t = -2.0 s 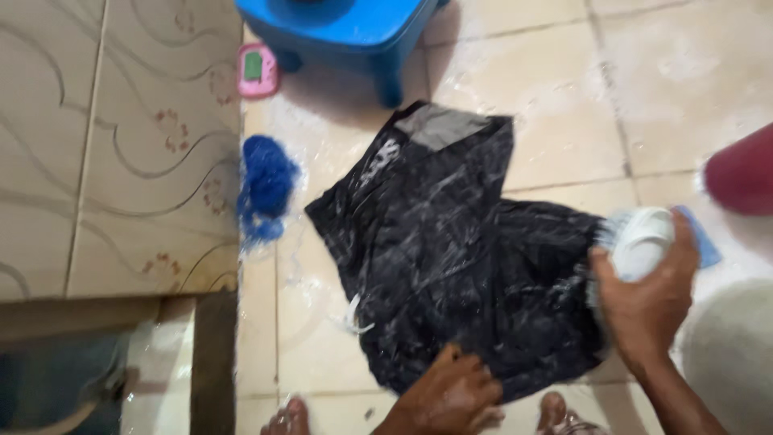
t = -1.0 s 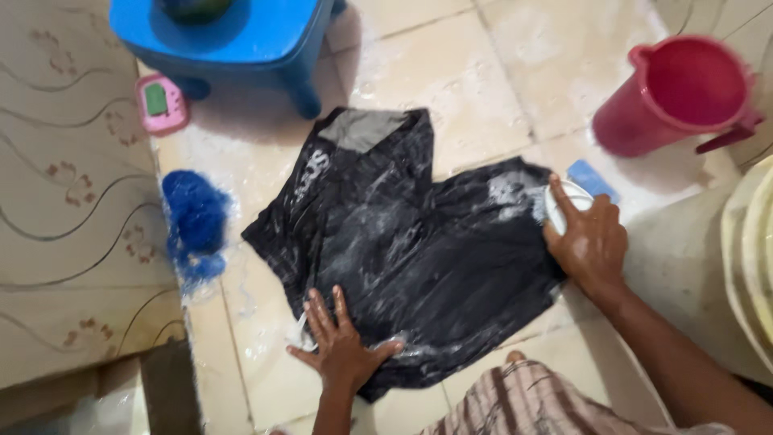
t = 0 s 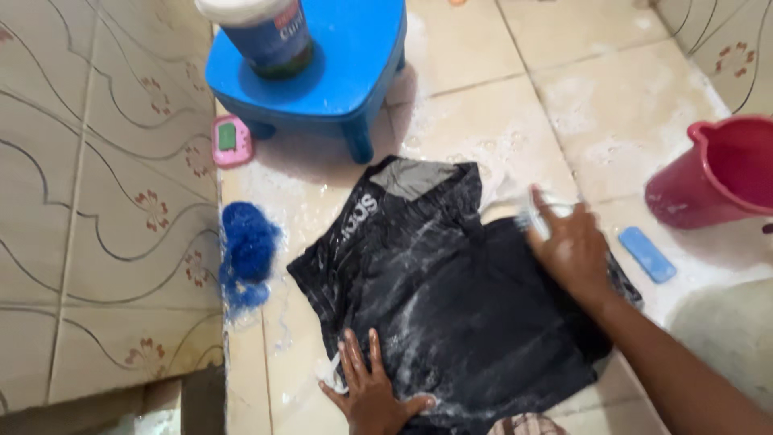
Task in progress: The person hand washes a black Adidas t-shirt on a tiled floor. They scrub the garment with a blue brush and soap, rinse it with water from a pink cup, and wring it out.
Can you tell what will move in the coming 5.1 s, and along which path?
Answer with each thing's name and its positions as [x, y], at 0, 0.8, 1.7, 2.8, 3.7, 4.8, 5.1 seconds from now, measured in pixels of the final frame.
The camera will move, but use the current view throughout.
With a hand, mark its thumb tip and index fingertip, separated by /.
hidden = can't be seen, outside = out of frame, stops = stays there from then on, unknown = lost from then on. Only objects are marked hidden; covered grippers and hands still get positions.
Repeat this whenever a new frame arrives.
black shorts with grey panel and white lettering: [453, 302] [450, 315] [456, 317] [452, 347] [461, 325] [427, 314] [426, 337]
white oval scrub brush: [550, 220] [465, 222] [492, 188] [473, 273] [458, 425] [591, 212] [591, 212]
left hand: [438, 404]/[367, 331] [349, 300]/[301, 295] [359, 383]/[341, 375] [352, 402]/[342, 408] [347, 390]/[340, 397] [433, 216]/[443, 231] [416, 284]/[402, 271]
right hand: [518, 236]/[520, 196] [455, 244]/[447, 197] [466, 210]/[457, 171] [460, 308]/[456, 272] [468, 405]/[460, 363] [468, 211]/[466, 236] [444, 283]/[454, 269]

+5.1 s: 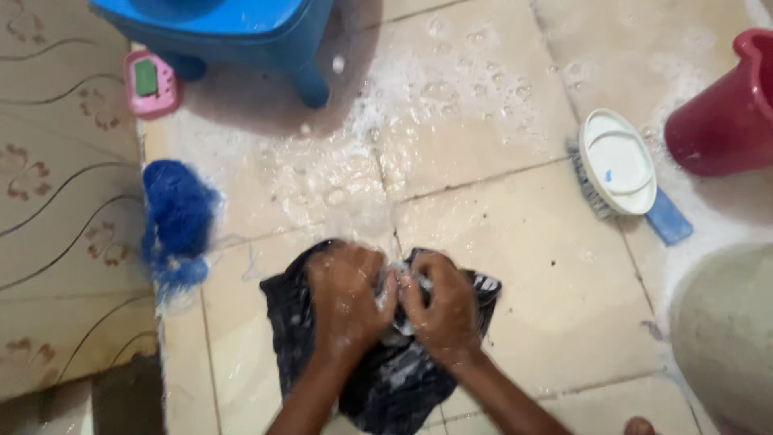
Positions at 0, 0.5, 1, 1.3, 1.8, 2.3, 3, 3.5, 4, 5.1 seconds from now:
black shorts with grey panel and white lettering: [386, 338] [437, 316] [437, 304] [412, 266] [411, 286] [411, 288] outside outside outside outside
left hand: [379, 270]/[363, 254] [396, 285]/[393, 287] [401, 250]/[398, 247] [403, 240]/[380, 224] [394, 301]/[375, 279] [384, 265]/[375, 278] outside unknown
right hand: [412, 271]/[426, 254] [468, 264]/[459, 298] [446, 233]/[440, 241] [409, 239]/[413, 226] [410, 326]/[420, 297] [418, 260]/[430, 263] outside unknown

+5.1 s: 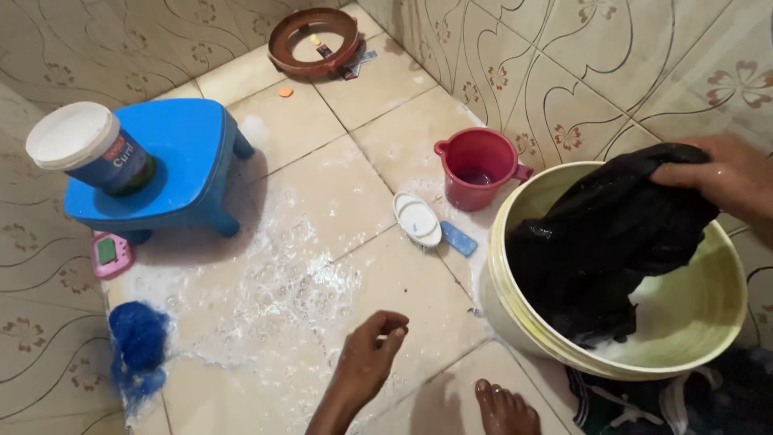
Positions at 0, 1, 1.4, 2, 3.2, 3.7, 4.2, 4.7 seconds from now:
plain black shorts: [604, 242] [537, 233] [557, 237] [563, 299] outside outside [319, 342] [323, 334]
left hand: [400, 332]/[402, 326] [547, 302]/[521, 270] [543, 299]/[518, 275] [541, 326]/[514, 291] [62, 367]/[93, 318] outside [255, 395]/[253, 377] [237, 344]/[258, 336]
right hand: [652, 182]/[638, 180] [518, 294]/[520, 292] [555, 183]/[535, 219] [538, 283]/[532, 288] unknown

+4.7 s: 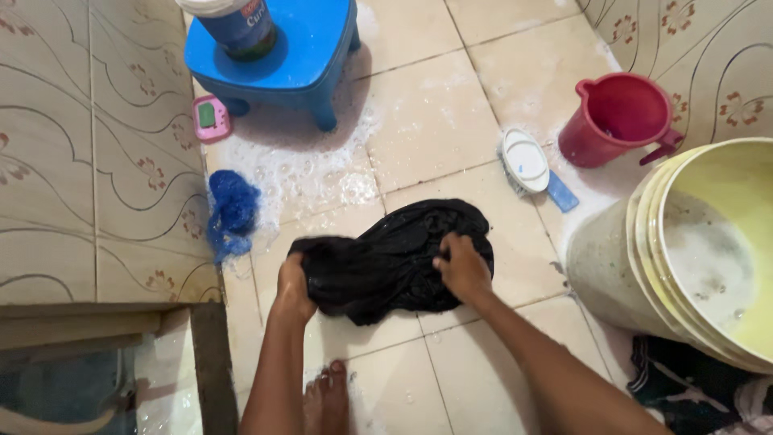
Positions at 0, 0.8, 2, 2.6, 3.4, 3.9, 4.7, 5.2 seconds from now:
left hand: [302, 250]/[322, 247] [379, 295]/[344, 202] outside/[341, 416] [356, 378]/[350, 347] [333, 296]/[342, 292] [246, 330]/[244, 321] outside outside/[5, 173]
right hand: [435, 262]/[445, 248] [413, 212]/[392, 226] [342, 345]/[348, 326] [398, 303]/[384, 298] unknown

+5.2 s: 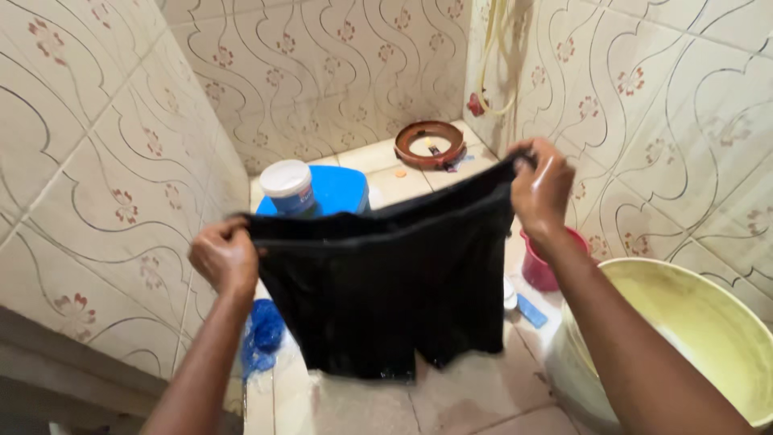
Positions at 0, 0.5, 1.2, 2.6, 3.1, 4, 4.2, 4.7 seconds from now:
plain black shorts: [386, 290] [412, 307] [404, 322] [409, 311] stops
pink plastic mug: [546, 263] [546, 263] [546, 263] [426, 262] [646, 316] [641, 331] [674, 315] [511, 348]
left hand: [240, 227]/[247, 219] [331, 384]/[333, 380] [414, 403]/[392, 356] [399, 292]/[409, 286] [549, 352]/[549, 299] [545, 399]/[549, 357] [463, 383]/[459, 365] [440, 337]/[447, 326]
right hand: [521, 160]/[512, 152] [506, 361]/[502, 362] [450, 290]/[450, 295] [475, 256]/[439, 258] [629, 290]/[633, 282] [627, 339]/[615, 320] [676, 313]/[678, 303] [522, 385]/[525, 375]

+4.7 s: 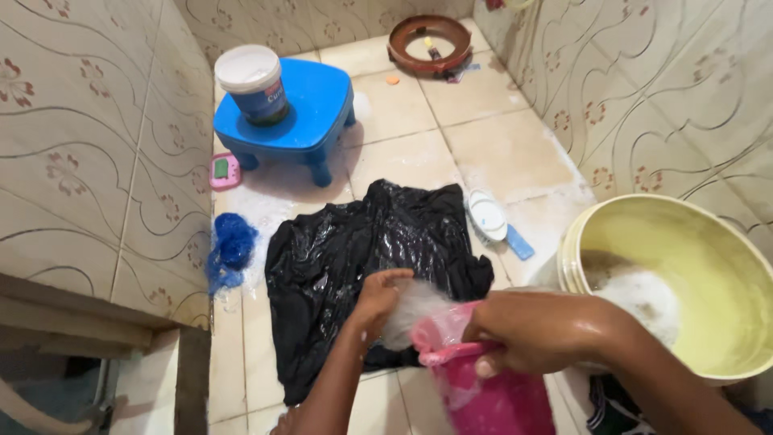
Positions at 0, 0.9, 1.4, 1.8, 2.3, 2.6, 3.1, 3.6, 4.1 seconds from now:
white oval scrub brush: [487, 216] [487, 216] [487, 216] [487, 216] [470, 197] [477, 197] [477, 197] hidden hidden
blue soap bar: [518, 242] [518, 242] [518, 242] [518, 242] [518, 242] [457, 267] [366, 305] [356, 302] [347, 300]
pink plastic mug: [486, 372] [468, 131] [435, 155] stops
left hand: [404, 288]/[412, 276] [353, 336]/[302, 293] [352, 335]/[309, 274] [353, 338]/[304, 292] stops
right hand: [490, 374]/[493, 358] [480, 146]/[479, 144] [334, 270]/[329, 246] [405, 218]/[414, 196] [465, 235]/[476, 218] [512, 243]/[526, 210] [335, 314]/[323, 289] [339, 292]/[337, 268] [355, 249]/[356, 224]

